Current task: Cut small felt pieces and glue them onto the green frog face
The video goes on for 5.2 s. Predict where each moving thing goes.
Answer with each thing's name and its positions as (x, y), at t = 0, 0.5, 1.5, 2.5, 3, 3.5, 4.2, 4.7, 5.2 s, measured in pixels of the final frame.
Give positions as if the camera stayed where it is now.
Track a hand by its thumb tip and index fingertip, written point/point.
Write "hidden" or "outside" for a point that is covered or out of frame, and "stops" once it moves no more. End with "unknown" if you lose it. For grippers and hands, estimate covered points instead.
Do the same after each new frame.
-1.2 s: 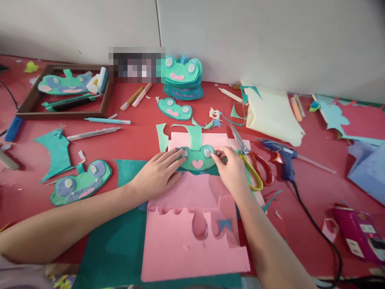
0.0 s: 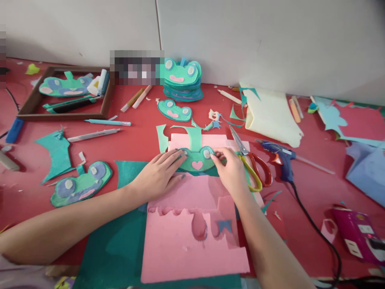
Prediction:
left hand: (183, 176)/(189, 157) (181, 175)/(188, 157) (171, 162)/(178, 149) (177, 169)/(185, 160) stops
right hand: (214, 156)/(213, 155) (213, 156)/(213, 155) (213, 155)/(213, 154) (215, 155)/(215, 153) (210, 155)/(205, 151) (209, 155)/(208, 153) stops

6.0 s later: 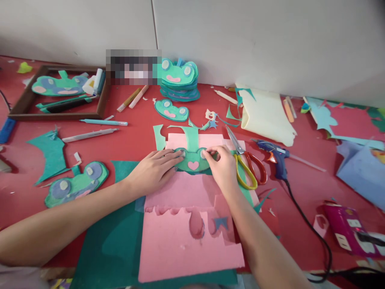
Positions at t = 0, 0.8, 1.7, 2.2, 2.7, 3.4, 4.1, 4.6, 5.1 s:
green felt frog face with pink heart mouth: (192, 160) (192, 160) (192, 160) (192, 160) (192, 160) (192, 160) (195, 153) (189, 153) (188, 150)
small round felt eye piece: (203, 154) (203, 154) (203, 154) (203, 154) (203, 154) (203, 154) (208, 149) (202, 149) (202, 145)
left hand: (175, 169)/(184, 159) (175, 169)/(185, 158) (168, 158)/(174, 149) (166, 156)/(173, 147) (173, 168)/(184, 159) (173, 166)/(178, 162) (169, 152)/(169, 145) (169, 151)/(167, 156) (166, 149)/(166, 153)
right hand: (205, 152)/(207, 153) (205, 151)/(207, 153) (227, 144)/(219, 151) (210, 150)/(211, 151) (206, 154)/(205, 154) (212, 150)/(211, 152) (214, 147)/(213, 149) (212, 147)/(209, 152) (209, 149)/(207, 151)

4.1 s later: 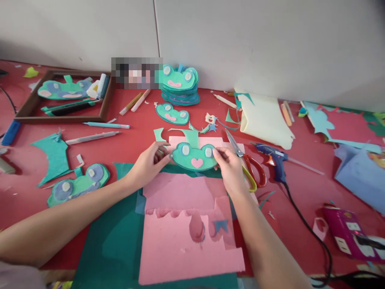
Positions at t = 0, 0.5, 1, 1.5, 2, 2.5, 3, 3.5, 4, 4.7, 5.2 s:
small round felt eye piece: (208, 152) (203, 152) (202, 148) (203, 147) (202, 147) (202, 148) (201, 149) (202, 150) (200, 153) (201, 152) (203, 147)
left hand: (170, 155)/(170, 147) (170, 154)/(168, 159) (167, 152)/(167, 155) (165, 150)/(166, 157) (165, 150)/(166, 157) (168, 152)/(167, 157) (168, 156)/(167, 158) (168, 156)/(167, 160) (168, 160)/(175, 157) (170, 166)/(179, 163) (199, 148)/(202, 144)
right hand: (214, 150)/(213, 152) (212, 150)/(209, 155) (209, 152)/(207, 154) (210, 152)/(209, 154) (210, 152)/(209, 154) (210, 152)/(209, 154) (208, 154)/(210, 155) (209, 154)/(211, 153) (209, 157)/(207, 154) (202, 153)/(203, 152) (207, 150)/(209, 148)

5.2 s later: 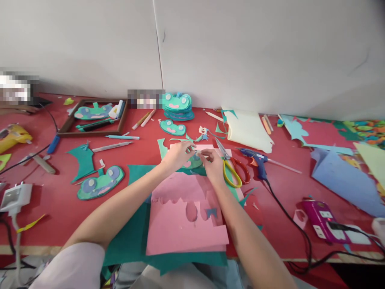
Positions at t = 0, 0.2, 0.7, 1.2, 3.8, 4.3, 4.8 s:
small round felt eye piece: (197, 152) (198, 152) (197, 154) (197, 154) (213, 135) stops
left hand: (193, 152)/(196, 149) (196, 152)/(197, 153) (195, 155)/(196, 156) (195, 155)/(197, 156) (211, 138)/(208, 139) stops
right hand: (200, 153)/(202, 152) (201, 152)/(204, 149) (232, 163)/(233, 160) (229, 168)/(231, 157) unknown

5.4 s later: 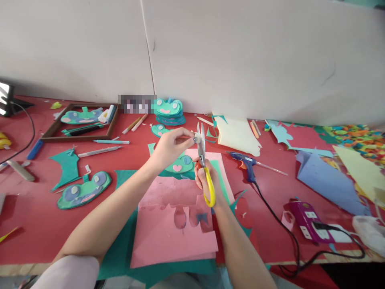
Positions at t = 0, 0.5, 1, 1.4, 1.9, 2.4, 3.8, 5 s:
left hand: (196, 140)/(195, 140) (195, 141)/(197, 142) (195, 139)/(195, 143) (195, 141)/(196, 144) (194, 141)/(195, 144) (195, 141)/(195, 144) (192, 141)/(191, 145) (194, 144)/(192, 147)

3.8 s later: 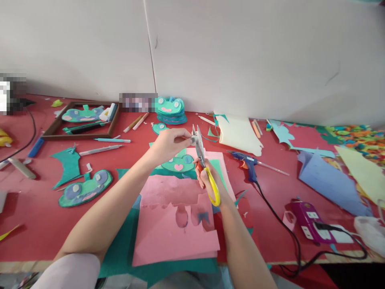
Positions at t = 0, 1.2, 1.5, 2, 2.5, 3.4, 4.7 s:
scissors with yellow and red handles: (203, 163) (204, 163) (203, 163) (210, 159) (210, 159) (209, 160) (204, 162)
right hand: (201, 169)/(194, 164) (201, 169)/(196, 166) (200, 167)/(197, 166) (208, 162)/(201, 163) (207, 162)/(201, 163) (203, 162)/(200, 163) (200, 167)/(195, 161)

